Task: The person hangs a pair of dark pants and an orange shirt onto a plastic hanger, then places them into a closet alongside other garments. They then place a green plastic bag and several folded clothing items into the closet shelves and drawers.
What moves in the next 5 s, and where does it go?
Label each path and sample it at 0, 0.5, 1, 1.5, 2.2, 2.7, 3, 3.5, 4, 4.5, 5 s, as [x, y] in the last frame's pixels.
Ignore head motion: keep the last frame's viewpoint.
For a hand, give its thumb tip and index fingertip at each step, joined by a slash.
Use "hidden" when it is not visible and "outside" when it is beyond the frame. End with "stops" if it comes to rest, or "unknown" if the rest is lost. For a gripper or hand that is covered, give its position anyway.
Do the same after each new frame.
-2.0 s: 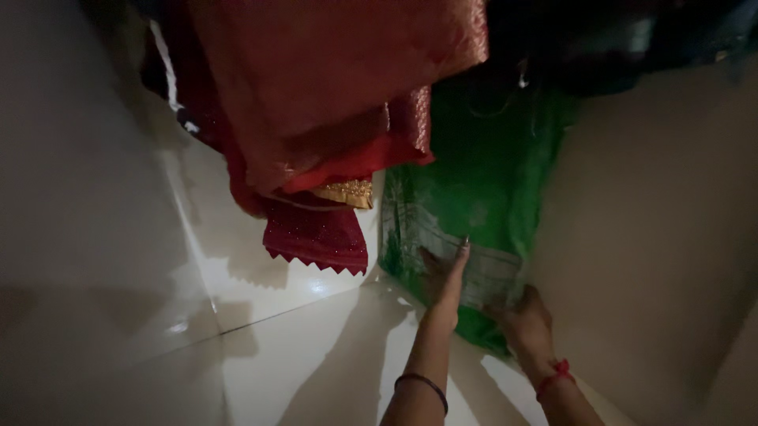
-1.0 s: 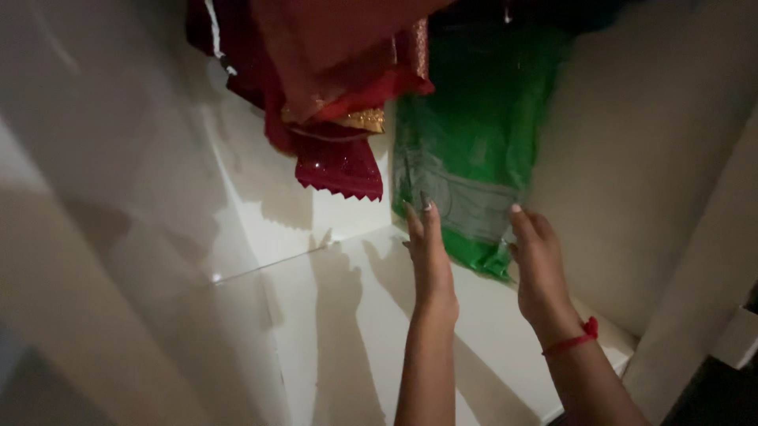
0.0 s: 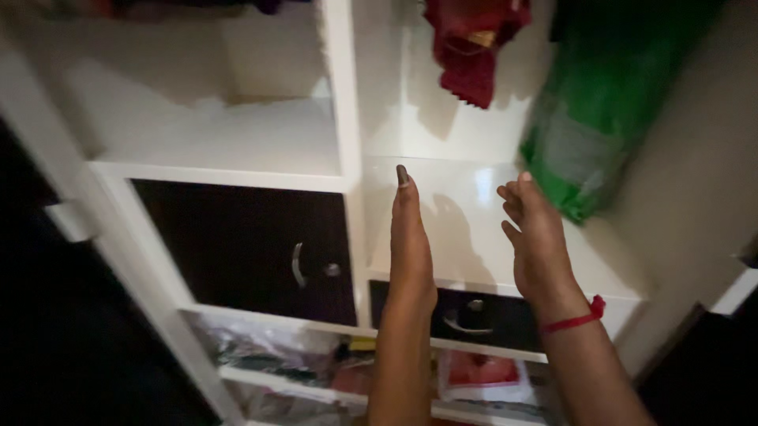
left hand: [408, 184]/[399, 176] [235, 264]/[256, 233] outside/[91, 340] unknown
right hand: [527, 180]/[509, 185] [408, 241]/[396, 238] [290, 329]/[284, 308] outside unknown

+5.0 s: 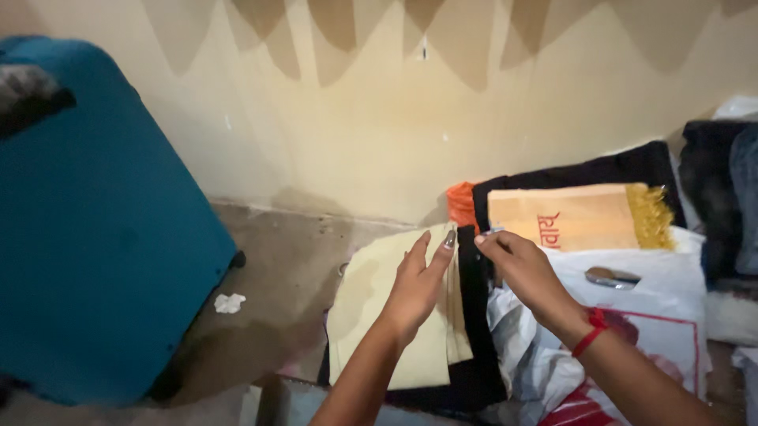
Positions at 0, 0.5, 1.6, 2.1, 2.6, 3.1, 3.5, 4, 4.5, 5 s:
low brown wooden stool: [355, 409] [355, 409] outside outside outside outside outside outside outside outside
left hand: [448, 243]/[427, 235] [434, 344]/[400, 304] [367, 394]/[364, 356] outside/[374, 383] outside outside outside outside outside outside
right hand: [479, 240]/[478, 255] [452, 335]/[466, 314] outside/[480, 413] outside outside outside outside outside outside outside

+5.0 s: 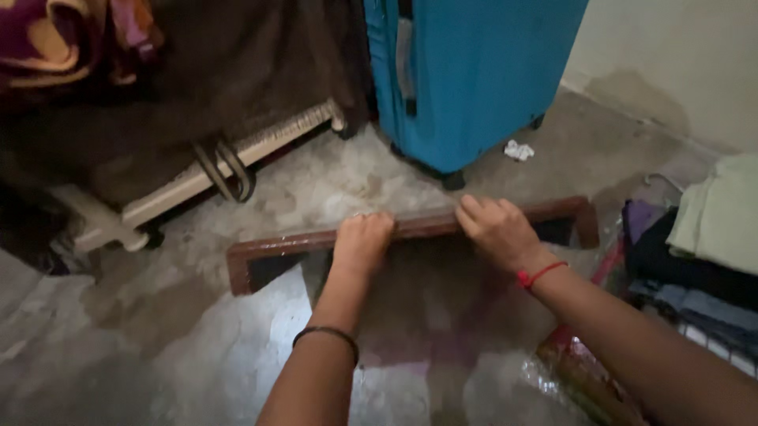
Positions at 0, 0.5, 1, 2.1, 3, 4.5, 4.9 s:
low brown wooden stool: [415, 231] [426, 241] [406, 246] [400, 243] stops
stack of folded clothes with cream top: [714, 237] [714, 237] [714, 237] [714, 237] [714, 237] outside outside
left hand: [377, 230]/[383, 227] [414, 270]/[411, 249] [396, 286]/[399, 261] [489, 228]/[453, 221] outside/[695, 172] [737, 214]/[685, 224] [754, 220]/[732, 225]
right hand: [470, 225]/[463, 212] [495, 255]/[476, 229] [464, 281]/[450, 254] [527, 258]/[542, 208] outside outside outside

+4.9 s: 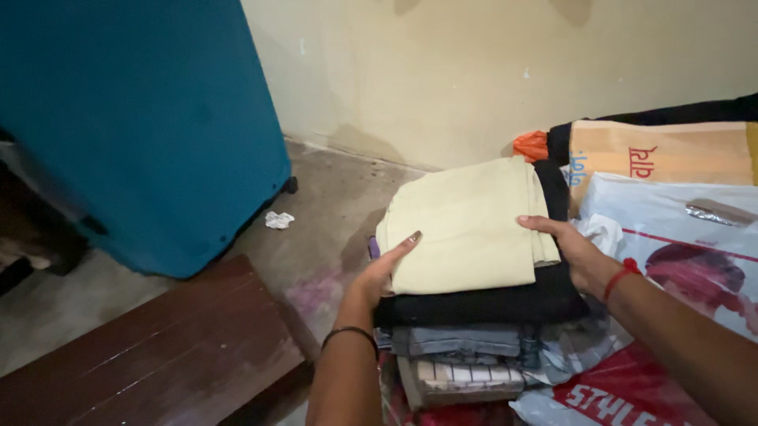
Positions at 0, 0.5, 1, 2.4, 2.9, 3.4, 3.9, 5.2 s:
stack of folded clothes with cream top: [474, 248] [462, 240] [351, 229] [189, 330] [172, 357] stops
white and grey plaid shirt: [583, 331] [583, 331] [583, 331] [583, 331] [454, 315] [368, 293] [188, 254] [200, 302]
checked fabric packs with purple label: [464, 379] [464, 379] [464, 379] [464, 379] [464, 379] [464, 379] [464, 379] [467, 331]
left hand: [415, 239]/[419, 241] [399, 238]/[401, 246] [253, 224]/[264, 230] [179, 300]/[113, 266] [400, 325]/[370, 256] [350, 299]/[309, 225] [154, 273]/[132, 288] [444, 272]/[416, 278]
right hand: [523, 220]/[509, 225] [519, 199]/[506, 202] [410, 174]/[397, 180] [297, 285]/[324, 272] [412, 318]/[412, 295] [336, 248]/[325, 234] [133, 292]/[129, 244] [488, 285]/[500, 283]

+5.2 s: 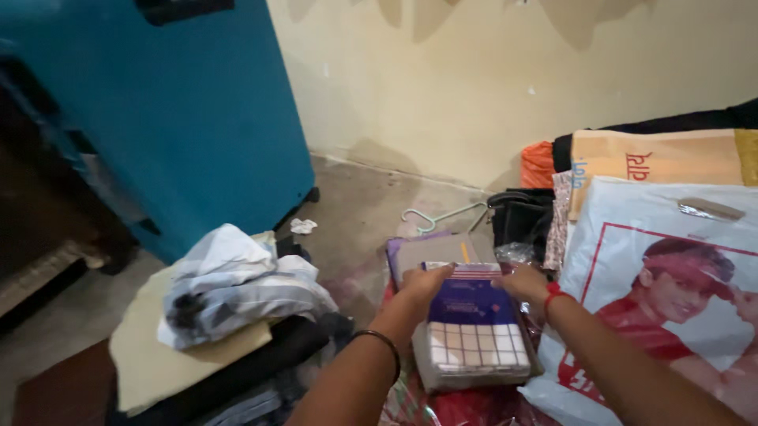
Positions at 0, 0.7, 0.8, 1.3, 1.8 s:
checked fabric packs with purple label: [474, 319] [472, 322] [469, 322] [466, 320] [420, 290]
left hand: [452, 267]/[427, 274] [445, 289]/[402, 296] [444, 297]/[389, 301] [433, 296]/[417, 310] [390, 263]/[369, 274]
right hand: [496, 283]/[508, 283] [481, 297]/[484, 305] [482, 298]/[481, 306] [481, 303]/[482, 311] [444, 273]/[444, 281]

